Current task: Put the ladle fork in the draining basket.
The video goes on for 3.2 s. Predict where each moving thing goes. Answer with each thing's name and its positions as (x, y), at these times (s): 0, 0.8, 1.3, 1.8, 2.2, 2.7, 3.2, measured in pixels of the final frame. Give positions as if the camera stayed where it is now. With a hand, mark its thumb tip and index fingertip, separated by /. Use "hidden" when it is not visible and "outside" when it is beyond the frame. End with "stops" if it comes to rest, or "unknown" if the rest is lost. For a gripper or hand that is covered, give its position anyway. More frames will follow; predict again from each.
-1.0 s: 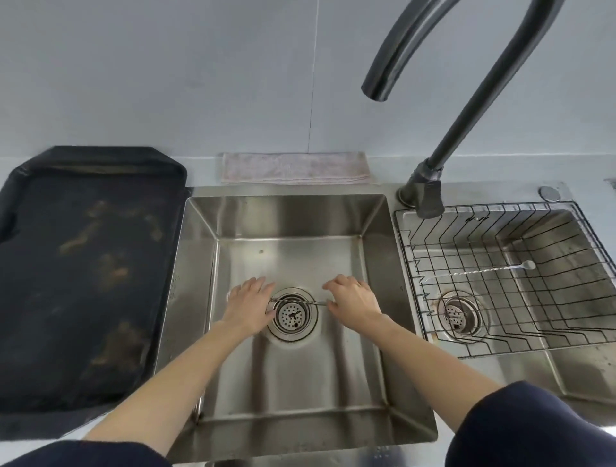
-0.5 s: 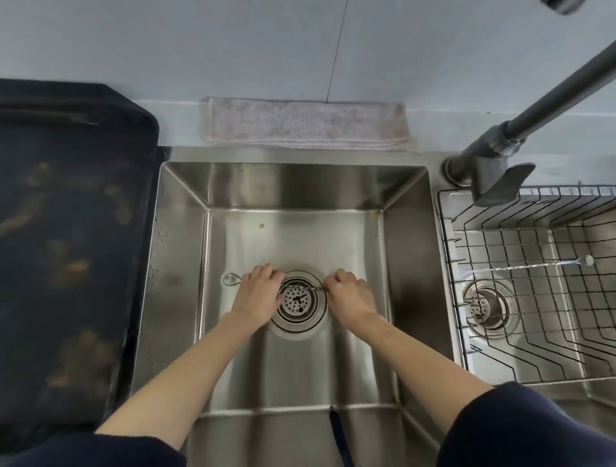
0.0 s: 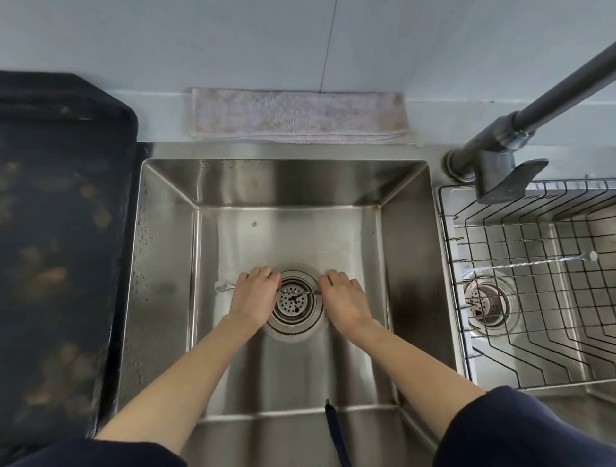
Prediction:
twisted metal ladle fork: (295, 288) (311, 290) (388, 321) (541, 329) (599, 323) (556, 301) (528, 300)
left hand: (277, 284)/(278, 276) (288, 284)/(290, 272) (353, 317)/(350, 299) (523, 333)/(509, 315) (578, 327)/(560, 314) (531, 298)/(520, 295) (505, 296)/(497, 295)
right hand: (334, 293)/(321, 278) (370, 292)/(355, 281) (457, 324)/(437, 314) outside/(603, 317) outside outside/(601, 290) (583, 295)/(564, 291)

